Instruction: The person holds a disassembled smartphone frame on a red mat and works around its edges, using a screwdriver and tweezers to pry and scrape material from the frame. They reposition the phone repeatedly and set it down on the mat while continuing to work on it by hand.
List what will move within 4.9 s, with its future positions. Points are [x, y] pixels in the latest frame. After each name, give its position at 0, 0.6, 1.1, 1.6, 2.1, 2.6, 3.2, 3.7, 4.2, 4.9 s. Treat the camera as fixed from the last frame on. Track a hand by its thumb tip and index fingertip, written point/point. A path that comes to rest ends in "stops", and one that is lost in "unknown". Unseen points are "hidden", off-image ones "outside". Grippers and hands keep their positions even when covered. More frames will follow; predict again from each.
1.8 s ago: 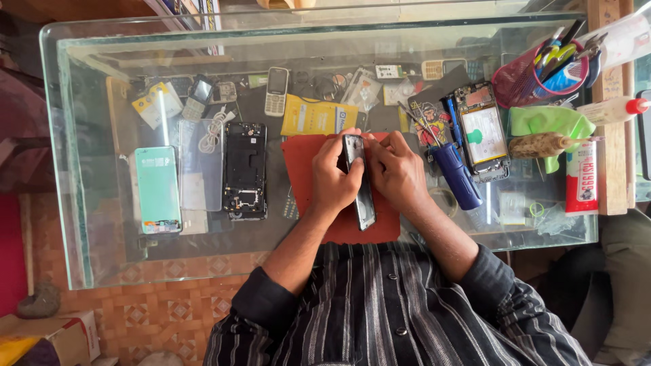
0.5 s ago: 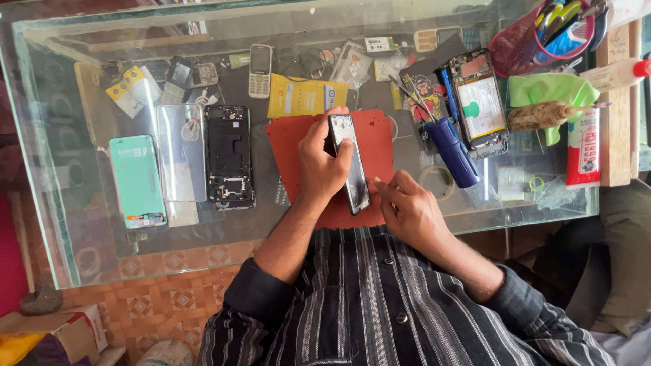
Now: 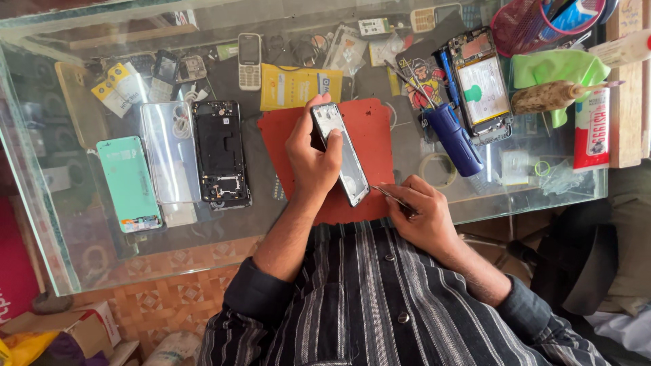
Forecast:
disassembled smartphone frame: [340, 154] [337, 155] [335, 155] [337, 159] [336, 157] [336, 157] [339, 153] [345, 149] [346, 149] [355, 147]
metal tweezers: [395, 199] [395, 205] hidden hidden hidden hidden [397, 166] [393, 172] [394, 167] [402, 153]
left hand: [333, 131]/[322, 97] [329, 132]/[319, 96] [328, 132]/[318, 97] [329, 136]/[319, 102] [329, 135]/[320, 101] [329, 134]/[320, 100] [330, 136]/[320, 104] [334, 131]/[329, 104] [341, 126]/[335, 97] [362, 144]/[368, 131]
right hand: [390, 199]/[383, 188] [386, 199]/[377, 188] [376, 184]/[364, 171] [374, 187]/[364, 175] [372, 186]/[362, 172] [372, 179]/[361, 164] [380, 175]/[380, 157] [380, 174]/[380, 164] [379, 168]/[380, 162] [387, 159]/[383, 153]

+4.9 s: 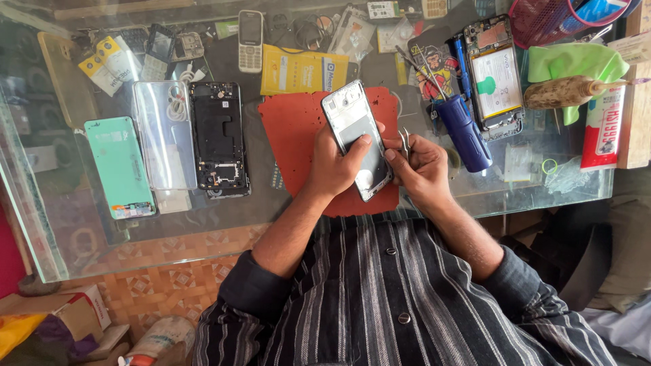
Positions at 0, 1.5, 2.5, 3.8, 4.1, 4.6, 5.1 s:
disassembled smartphone frame: [357, 140] [361, 140] [349, 153] [356, 159] [357, 160] [358, 161] [353, 164]
metal tweezers: [406, 147] [408, 134] [417, 132] stops
blue electric screwdriver: [464, 133] [464, 133] [474, 139] [434, 173] stops
left hand: [365, 137]/[372, 124] [368, 137]/[377, 103] [321, 116]/[355, 82] [331, 131]/[360, 89] [331, 133]/[360, 90] [331, 137]/[359, 92] [326, 138]/[356, 93]
right hand: [389, 153]/[385, 146] [401, 140]/[397, 143] [450, 153]/[486, 118] [419, 182]/[432, 149] stops

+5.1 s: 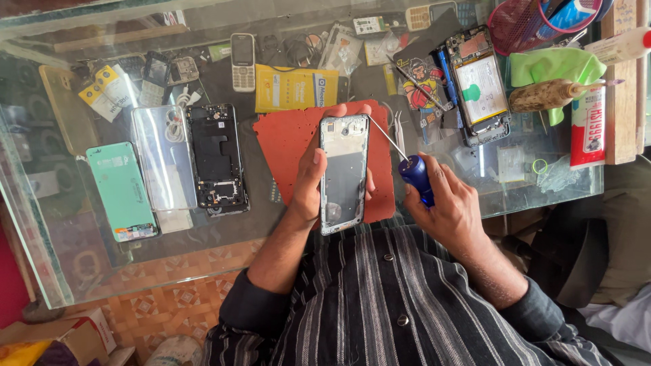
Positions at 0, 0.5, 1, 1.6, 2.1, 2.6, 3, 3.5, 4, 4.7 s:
disassembled smartphone frame: [344, 174] [342, 174] [345, 177] [336, 182] [322, 167] [326, 163] [341, 179] [333, 146] [278, 146] [285, 153]
blue electric screwdriver: [417, 179] [424, 174] [421, 172] [448, 153] [414, 147] [430, 166] [424, 167] [408, 170] [396, 204] [396, 209]
left hand: [316, 151]/[343, 105] [315, 142]/[348, 106] [328, 137]/[364, 112] [321, 140]/[367, 129] [290, 129]/[336, 114] [289, 130]/[335, 118] [290, 131]/[359, 157] [329, 195]/[339, 126] [314, 153]/[304, 119] [325, 161]/[316, 128]
right hand: [409, 186]/[423, 153] [418, 181]/[430, 148] [414, 180]/[425, 146] [434, 159]/[448, 125] [404, 154]/[421, 120] [435, 151]/[427, 136] [403, 169]/[415, 132] [385, 165]/[396, 132] [389, 213]/[393, 169] [391, 221]/[397, 174]

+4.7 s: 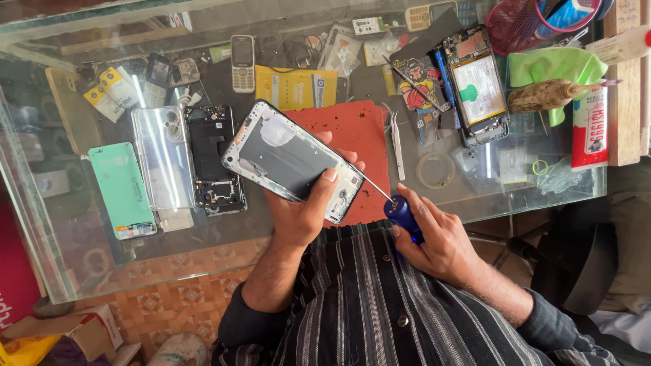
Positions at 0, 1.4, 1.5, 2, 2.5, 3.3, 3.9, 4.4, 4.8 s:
disassembled smartphone frame: [293, 163] [291, 161] [292, 161] [316, 166] [328, 172] [345, 180] [353, 178] [347, 175] [348, 183]
blue electric screwdriver: [404, 218] [406, 221] [405, 221] [406, 218] [405, 214] [407, 202] [412, 189] stops
left hand: [332, 170]/[323, 138] [310, 157]/[322, 140] [309, 156]/[323, 139] [315, 160]/[342, 146] [331, 168]/[356, 158] [354, 178]/[368, 177] [328, 176]/[376, 153] [317, 157]/[340, 110] [318, 167]/[343, 117]
right hand: [398, 230]/[404, 183] [404, 233]/[405, 188] [402, 232]/[405, 187] [402, 229]/[406, 183] [398, 226]/[407, 181] [399, 213]/[411, 168] [403, 199]/[417, 154] stops

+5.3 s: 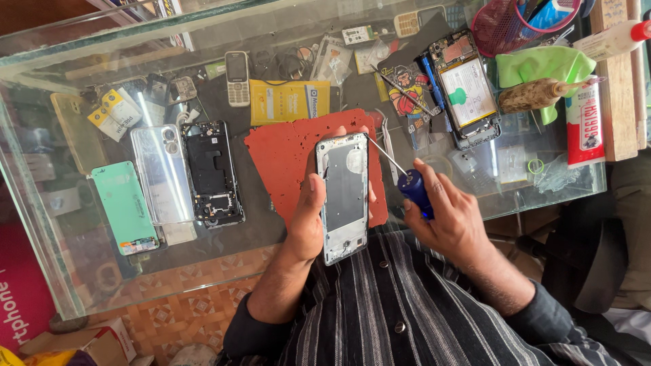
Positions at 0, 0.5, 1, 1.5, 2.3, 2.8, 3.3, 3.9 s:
disassembled smartphone frame: [343, 198] [342, 207] [344, 217] [346, 215] [345, 217] [347, 216] [346, 219] [347, 210]
blue electric screwdriver: [416, 192] [438, 183] [462, 182] [446, 186] stops
left hand: [308, 175]/[341, 130] [306, 173]/[351, 137] [313, 175]/[364, 145] [317, 174]/[359, 141] [316, 174]/[363, 146] [313, 176]/[352, 138] [316, 179]/[358, 144] [316, 178]/[349, 136]
right hand: [410, 201]/[420, 157] [434, 194]/[440, 150] [455, 187]/[465, 144] [445, 197]/[447, 152] stops

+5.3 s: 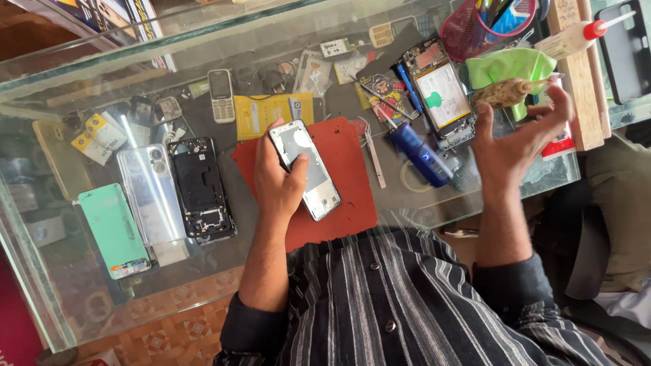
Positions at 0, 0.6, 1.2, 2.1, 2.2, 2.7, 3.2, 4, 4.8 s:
disassembled smartphone frame: [305, 170] [317, 163] [318, 166] [316, 166] [316, 165] [299, 153] [297, 155] [296, 157] [305, 170]
stained brown needle-tip bottle: [503, 95] [366, 143] [361, 136] [378, 165] [384, 175] [392, 219] [390, 219] [401, 196] [437, 58]
left hand: [302, 155]/[280, 121] [311, 150]/[296, 113] [311, 151]/[297, 113] [309, 150]/[297, 115] [309, 150]/[297, 113] [298, 142]/[269, 105] [296, 143]/[266, 107] [293, 148]/[265, 113] [298, 154]/[290, 121]
right hand: [487, 115]/[546, 95] [366, 151]/[372, 121] [360, 142]/[369, 115] [376, 169]/[384, 144] [383, 180]/[390, 155] [391, 225]/[399, 196] [388, 224]/[395, 198] [397, 204]/[409, 180] [416, 73]/[450, 32]

